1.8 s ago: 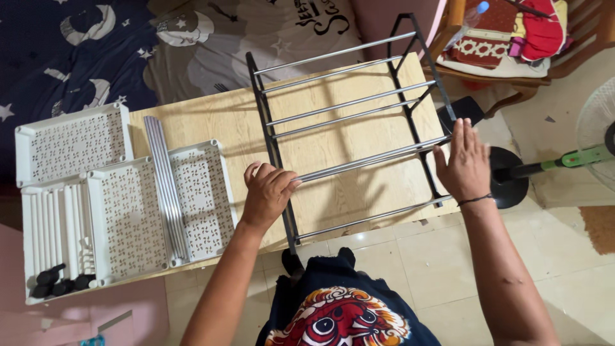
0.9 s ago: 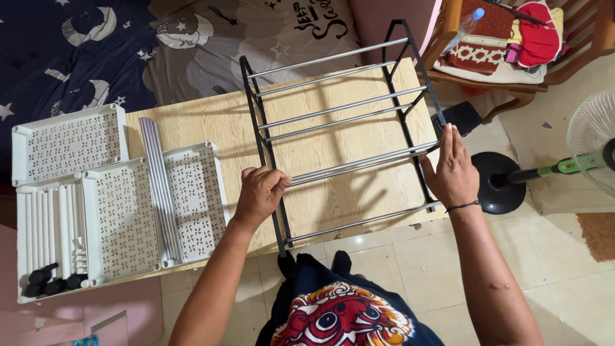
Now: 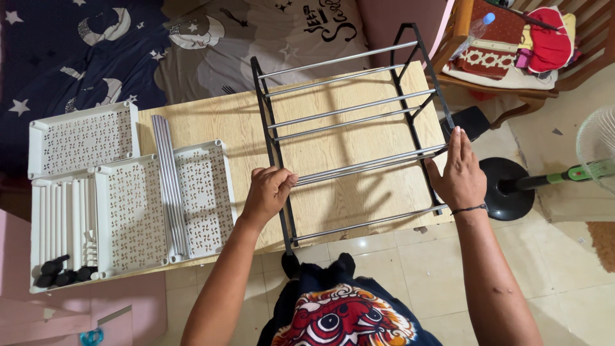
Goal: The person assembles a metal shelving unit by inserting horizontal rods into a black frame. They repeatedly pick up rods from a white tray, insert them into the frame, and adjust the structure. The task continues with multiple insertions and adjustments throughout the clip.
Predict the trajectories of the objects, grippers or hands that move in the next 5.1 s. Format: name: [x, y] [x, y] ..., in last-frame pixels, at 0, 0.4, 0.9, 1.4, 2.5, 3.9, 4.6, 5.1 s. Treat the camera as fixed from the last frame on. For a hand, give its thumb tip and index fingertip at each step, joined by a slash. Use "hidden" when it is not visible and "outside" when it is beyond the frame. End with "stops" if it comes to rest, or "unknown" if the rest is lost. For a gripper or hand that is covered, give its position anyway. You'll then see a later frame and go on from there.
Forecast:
silver metal rod: [369, 162] [366, 166] [368, 166] [364, 162] [181, 167] [179, 186] [177, 186] [176, 194]
left hand: [298, 177]/[292, 183] [303, 188]/[296, 184] [297, 183]/[288, 195] [281, 203]/[274, 210] [217, 263]/[202, 246] [230, 255]/[210, 241] [229, 256]/[208, 241] [209, 260]/[194, 245]
right hand: [426, 160]/[459, 127] [427, 160]/[460, 128] [427, 161]/[460, 127] [425, 160]/[437, 130] [187, 158]/[187, 139] [191, 169]/[193, 156] [190, 180]/[195, 165] [177, 244]/[171, 221]

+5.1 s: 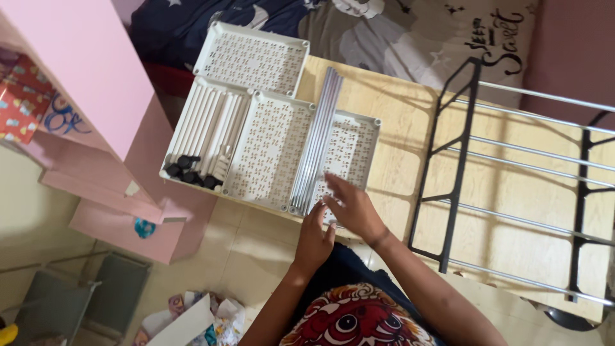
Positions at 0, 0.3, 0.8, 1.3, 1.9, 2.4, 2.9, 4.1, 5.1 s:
black shelf frame with metal rods: [519, 187] [519, 187] [519, 187] [527, 193] [558, 204] [545, 196] [538, 191] [558, 189] [530, 198]
silver metal rod: [562, 158] [562, 158] [562, 158] [562, 158] [562, 158] [557, 164] [558, 162] [572, 164] [575, 169]
left hand: [334, 225]/[326, 203] [357, 219]/[356, 202] [442, 193]/[430, 170] [448, 179]/[444, 156] [459, 164]/[446, 147] [463, 128]/[451, 136] [460, 125]/[450, 135] [497, 133]/[488, 121] [509, 146]/[496, 143]
right hand: [327, 198]/[329, 173] [427, 231]/[428, 215] [512, 249]/[532, 225] [509, 261]/[524, 237] [546, 230]/[570, 207] [530, 158]/[534, 158] [536, 150]/[533, 155] [525, 153]/[523, 147] outside

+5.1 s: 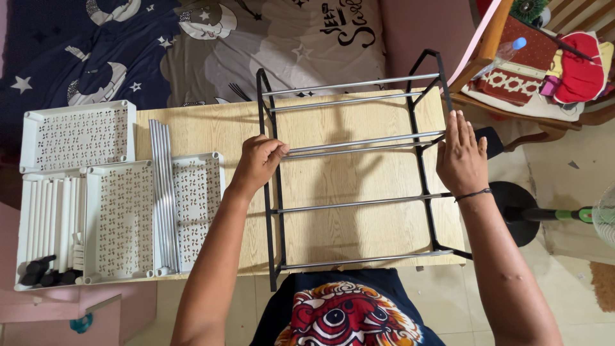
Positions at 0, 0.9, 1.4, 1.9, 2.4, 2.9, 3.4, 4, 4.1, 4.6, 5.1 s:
silver metal rod: [365, 142] [358, 144] [352, 154] [297, 185] [229, 199] [175, 188] [183, 180] [176, 187] [177, 187] [184, 188] [180, 197]
left hand: [291, 149]/[286, 148] [293, 154]/[289, 156] [278, 167]/[274, 172] [235, 241]/[231, 242] [219, 282]/[214, 280] [188, 264]/[188, 262] [189, 245]/[189, 246] [209, 245]/[200, 238] [210, 245]/[202, 238] [216, 243]/[206, 235] [211, 247]/[197, 239]
right hand: [443, 143]/[454, 112] [435, 139]/[452, 109] [432, 140]/[429, 132] [377, 129]/[376, 127] [257, 116]/[258, 116] [186, 169]/[177, 154] [189, 188]/[196, 190] [178, 189]/[186, 189] [177, 190]/[187, 190] [183, 187]/[192, 186] [181, 193]/[194, 194]

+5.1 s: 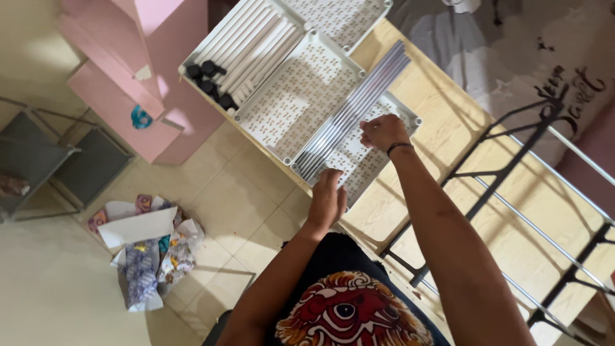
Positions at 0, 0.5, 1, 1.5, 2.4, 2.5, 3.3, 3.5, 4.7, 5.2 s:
black shelf frame with metal rods: [509, 235] [509, 235] [523, 263] [514, 260] [503, 260] [499, 264] [501, 277] [495, 275] [495, 279] [490, 279]
silver metal rod: [596, 165] [596, 165] [596, 165] [596, 165] [596, 165] [596, 165] [554, 202] [552, 206] [554, 214] [561, 216]
left hand: [342, 186]/[341, 171] [411, 176]/[412, 169] [501, 172]/[489, 160] [504, 173]/[487, 175] [494, 179]/[473, 183] [492, 179]/[471, 179] [510, 135]/[496, 140] [514, 138]/[502, 143] [511, 139]/[501, 148] [502, 135]/[492, 147]
right hand: [361, 122]/[363, 131] [527, 192]/[532, 183] [538, 252]/[539, 241] [541, 247]/[537, 242] [529, 250]/[524, 246] [526, 253]/[520, 249] [560, 192]/[567, 187] [560, 192]/[563, 202] [561, 188]/[551, 190] [571, 190]/[563, 190]

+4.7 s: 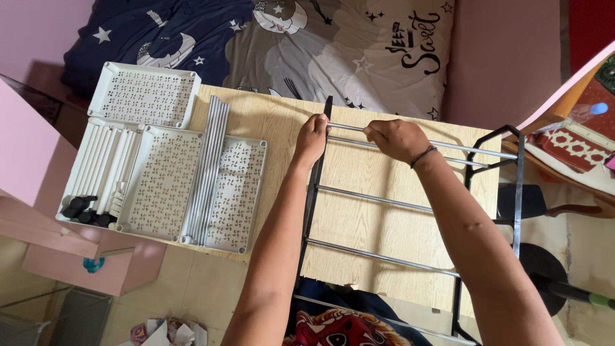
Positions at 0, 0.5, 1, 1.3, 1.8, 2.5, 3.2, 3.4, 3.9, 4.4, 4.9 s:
black shelf frame with metal rods: [402, 223] [401, 225] [404, 222] [398, 222] [397, 223] [397, 225] [389, 211] stops
silver metal rod: [422, 140] [425, 138] [426, 134] [419, 134] [423, 136] [423, 140] [425, 138] [419, 125] [274, 109] [236, 139] [232, 153]
left hand: [323, 114]/[329, 122] [318, 115]/[324, 126] [341, 117]/[337, 110] [342, 120]/[336, 118] [345, 118]/[336, 121] [346, 124]/[340, 124] [322, 138]/[316, 144] [300, 157]/[296, 160] [227, 204]/[225, 194] [260, 208]/[230, 196] [257, 207]/[228, 199]
right hand: [367, 130]/[369, 133] [370, 128]/[370, 130] [368, 128]/[367, 117] [424, 138]/[435, 106] [512, 165]/[517, 139] [516, 162]/[516, 142] [479, 154]/[490, 130] [443, 134]/[444, 116] [276, 104]/[278, 106] [236, 121]/[242, 126] [237, 131]/[241, 135]

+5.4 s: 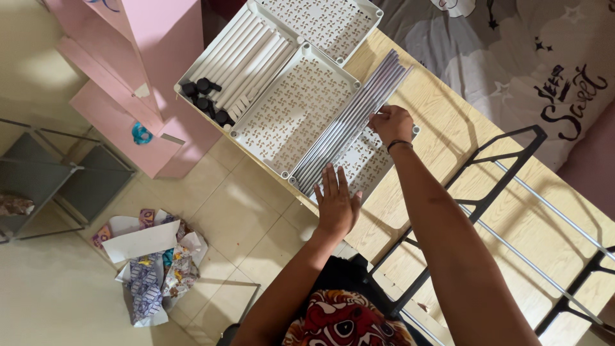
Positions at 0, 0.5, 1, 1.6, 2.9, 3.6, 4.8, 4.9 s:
black shelf frame with metal rods: [514, 269] [514, 269] [514, 269] [514, 269] [536, 274] [523, 259] [530, 261] [531, 264]
silver metal rod: [361, 130] [360, 131] [348, 138] stops
left hand: [359, 192]/[338, 169] [358, 194]/[338, 169] [359, 194]/[340, 170] [413, 218]/[410, 206] [434, 219]/[429, 222] [381, 253]/[389, 244] [387, 248]/[392, 243] [387, 249]/[393, 244]
right hand: [371, 115]/[379, 112] [370, 119]/[378, 115] [362, 124]/[376, 115] [575, 289]/[601, 282] outside [487, 342]/[495, 326] [425, 291]/[431, 286] [427, 288]/[430, 287]

